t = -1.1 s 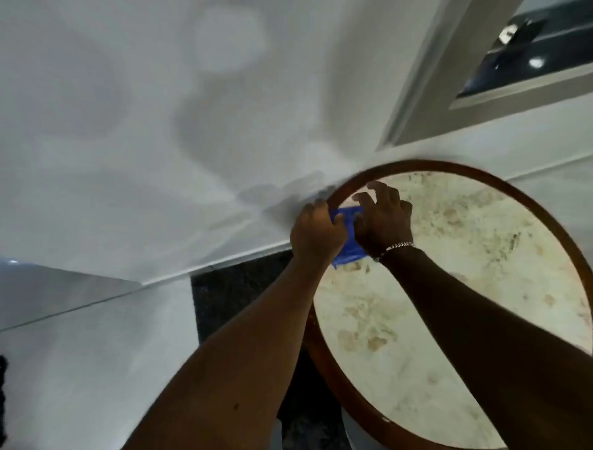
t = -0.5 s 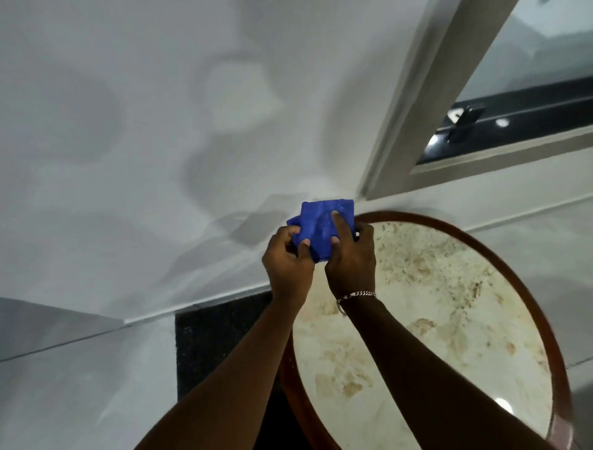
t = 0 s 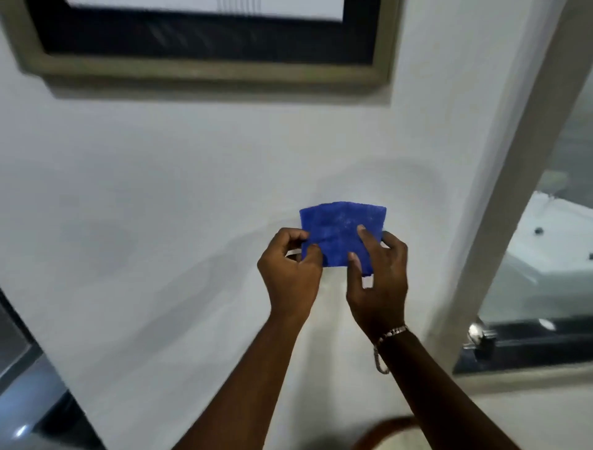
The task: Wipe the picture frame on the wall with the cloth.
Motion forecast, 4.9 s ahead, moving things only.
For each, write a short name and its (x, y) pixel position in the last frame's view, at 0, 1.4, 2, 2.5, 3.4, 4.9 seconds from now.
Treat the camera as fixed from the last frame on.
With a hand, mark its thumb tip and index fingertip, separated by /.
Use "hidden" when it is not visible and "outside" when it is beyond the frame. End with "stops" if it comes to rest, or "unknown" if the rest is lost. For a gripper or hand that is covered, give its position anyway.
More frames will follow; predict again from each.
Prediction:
blue folded cloth: (342, 235) (306, 54) (291, 52) (296, 67) (257, 77) (183, 68)
left hand: (317, 239)/(312, 234) outside outside outside outside outside
right hand: (356, 250)/(369, 221) (281, 59)/(296, 66) (265, 67)/(276, 38) (273, 76)/(287, 50) (227, 96)/(245, 57) (137, 81)/(171, 50)

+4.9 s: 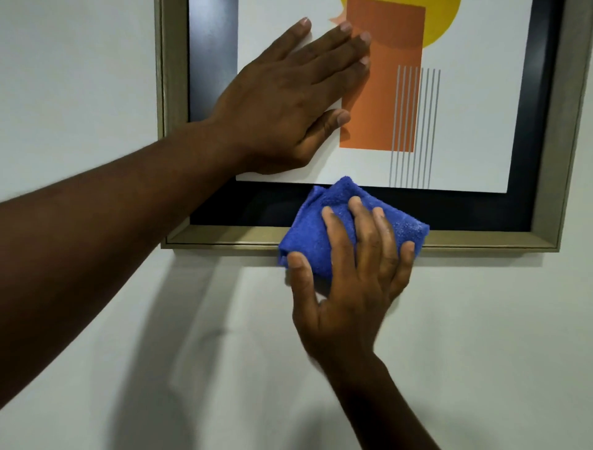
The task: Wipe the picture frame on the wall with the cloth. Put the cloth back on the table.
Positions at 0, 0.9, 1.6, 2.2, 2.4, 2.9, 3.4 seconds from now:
blue folded cloth: (348, 232) (282, 227) (468, 228) (478, 229) (508, 242) outside outside
left hand: (346, 108)/(362, 47) (344, 103)/(362, 47) (342, 124)/(357, 56) (465, 239)/(414, 212) (536, 245)/(437, 221) outside outside
right hand: (295, 247)/(326, 209) (232, 259)/(258, 210) (413, 258)/(434, 205) (489, 236)/(522, 216) (499, 250)/(549, 238) outside/(568, 443) outside

